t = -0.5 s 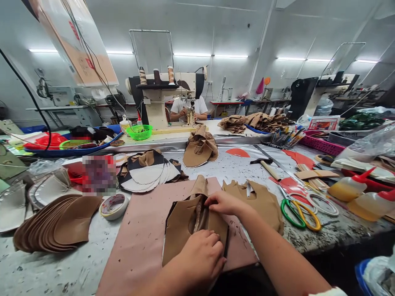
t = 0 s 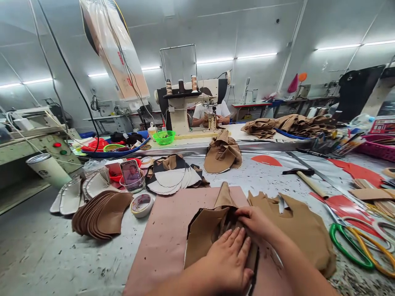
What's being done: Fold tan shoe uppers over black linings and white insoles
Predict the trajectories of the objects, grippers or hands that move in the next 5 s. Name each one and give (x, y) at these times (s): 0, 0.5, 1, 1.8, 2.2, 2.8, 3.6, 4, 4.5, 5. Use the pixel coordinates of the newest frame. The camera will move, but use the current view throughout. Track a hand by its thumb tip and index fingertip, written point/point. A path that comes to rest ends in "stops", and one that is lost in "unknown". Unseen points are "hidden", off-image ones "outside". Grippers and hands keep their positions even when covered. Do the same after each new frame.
tan shoe upper with black lining: (217, 243) (217, 235) (218, 237) (208, 242) (207, 235) (212, 248) (213, 251) (214, 247) (218, 239) (218, 239)
left hand: (256, 274)/(250, 239) (250, 266)/(252, 237) (258, 260)/(252, 239) (205, 279)/(214, 263) (205, 282)/(211, 260) (202, 276)/(205, 254) (200, 256)/(198, 238) (200, 252)/(199, 226) (201, 250)/(201, 222) (212, 250)/(203, 221)
right hand: (237, 217)/(229, 215) (242, 209)/(230, 207) (240, 213)/(232, 208) (205, 222)/(199, 224) (205, 247)/(198, 247) (191, 235)/(188, 232) (195, 220)/(195, 218) (200, 212)/(200, 212) (202, 212)/(201, 212) (201, 211)/(201, 209)

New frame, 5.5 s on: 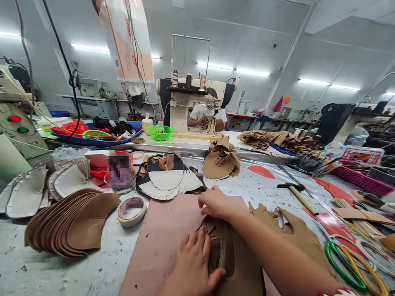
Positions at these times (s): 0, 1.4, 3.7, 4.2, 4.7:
tan shoe upper with black lining: (230, 255) (226, 243) (223, 159) stops
black lining with white toe: (164, 171) (164, 171) (161, 176) (183, 201) (219, 246)
left hand: (228, 269)/(210, 235) (214, 257)/(209, 227) unknown
right hand: (204, 216)/(202, 208) (224, 262)/(211, 263) (177, 178)/(169, 179) unknown

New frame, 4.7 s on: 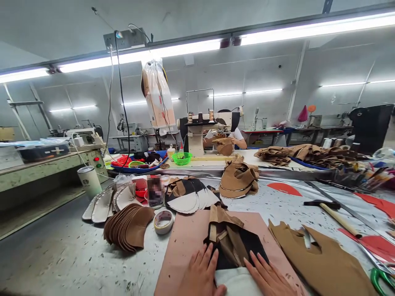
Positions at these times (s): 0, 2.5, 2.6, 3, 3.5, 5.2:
black lining with white toe: (235, 249) (238, 238) stops
white toe insole piece: hidden (251, 290) (246, 294) (248, 282) (248, 284) (243, 254)
tan shoe upper: (321, 261) (321, 261) (321, 261) (321, 261) (321, 261) (314, 247)
left hand: (222, 290)/(219, 254) (226, 273)/(228, 268) (225, 275)/(221, 262) (226, 266)/(230, 262) (227, 269)/(231, 265) (300, 286)/(301, 267)

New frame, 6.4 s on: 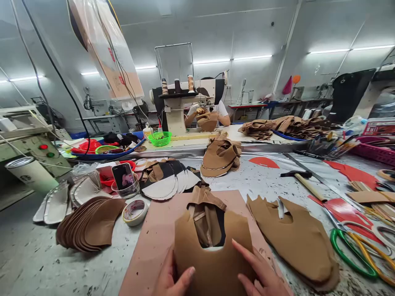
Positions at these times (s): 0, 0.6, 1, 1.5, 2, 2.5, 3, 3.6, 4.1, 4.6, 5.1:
black lining with white toe: (210, 230) (210, 230) (210, 230) (210, 230) (210, 230) (208, 224) (210, 236) (208, 230) (208, 228) (208, 224) (207, 223)
tan shoe upper: (213, 259) (212, 257) (214, 258) (214, 255) (210, 245) (209, 247) (207, 257) (207, 251) (206, 249) stops
right hand: (241, 272)/(231, 241) (234, 251)/(224, 234) (235, 250)/(225, 234) (236, 250)/(224, 220) (231, 217)/(235, 218) (230, 218)/(233, 220) (237, 240)/(233, 241) (237, 230)/(232, 229) (227, 213)/(215, 210) stops

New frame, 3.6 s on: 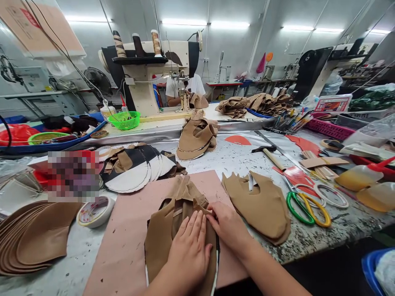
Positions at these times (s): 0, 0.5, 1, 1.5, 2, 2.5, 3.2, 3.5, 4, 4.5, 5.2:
black lining with white toe: (181, 222) (182, 218) (182, 214) (180, 214) (173, 235) (182, 240) (178, 239) (180, 238) (178, 238) (177, 238) (179, 234)
tan shoe upper: (179, 247) (179, 243) (180, 241) (179, 241) (171, 249) (188, 260) (185, 257) (186, 257) (185, 256) (183, 255) (185, 253)
left hand: (208, 242)/(207, 217) (211, 245)/(206, 218) (211, 235)/(206, 224) (214, 234)/(210, 212) (208, 237)/(203, 223) (179, 286)/(170, 249) (162, 260)/(161, 233) (160, 258)/(163, 230) (161, 258)/(167, 227) (165, 249)/(166, 219) (173, 231)/(169, 213)
right hand: (211, 214)/(207, 214) (202, 198)/(190, 198) (201, 195)/(190, 195) (200, 197)/(190, 197) (163, 222)/(154, 218) (158, 235)/(152, 232) (174, 209)/(164, 211) (176, 203)/(172, 204) (175, 210)/(170, 210) (166, 213)/(162, 215) (173, 203)/(169, 206)

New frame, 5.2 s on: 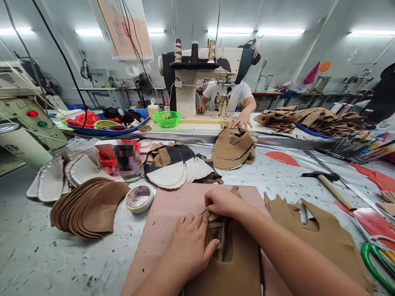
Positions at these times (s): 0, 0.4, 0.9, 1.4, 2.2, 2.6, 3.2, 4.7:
black lining with white toe: (221, 243) (221, 242) (221, 240) (222, 238) (221, 233) (220, 239) (222, 243) (211, 168)
tan shoe upper: (227, 266) (226, 265) (225, 264) (225, 264) (224, 261) (221, 262) (223, 262) (213, 162)
left hand: (216, 238)/(209, 217) (219, 237)/(210, 215) (219, 236)/(209, 215) (223, 238)/(209, 210) (227, 232)/(211, 208) (196, 216)/(195, 205) (200, 215)/(198, 223) (193, 213)/(195, 209)
right hand: (212, 207)/(207, 209) (211, 206)/(207, 207) (214, 200)/(209, 203) (210, 197)/(206, 198) (211, 198)/(206, 197) (215, 207)/(211, 207) (206, 215)/(202, 217) (212, 147)/(207, 148)

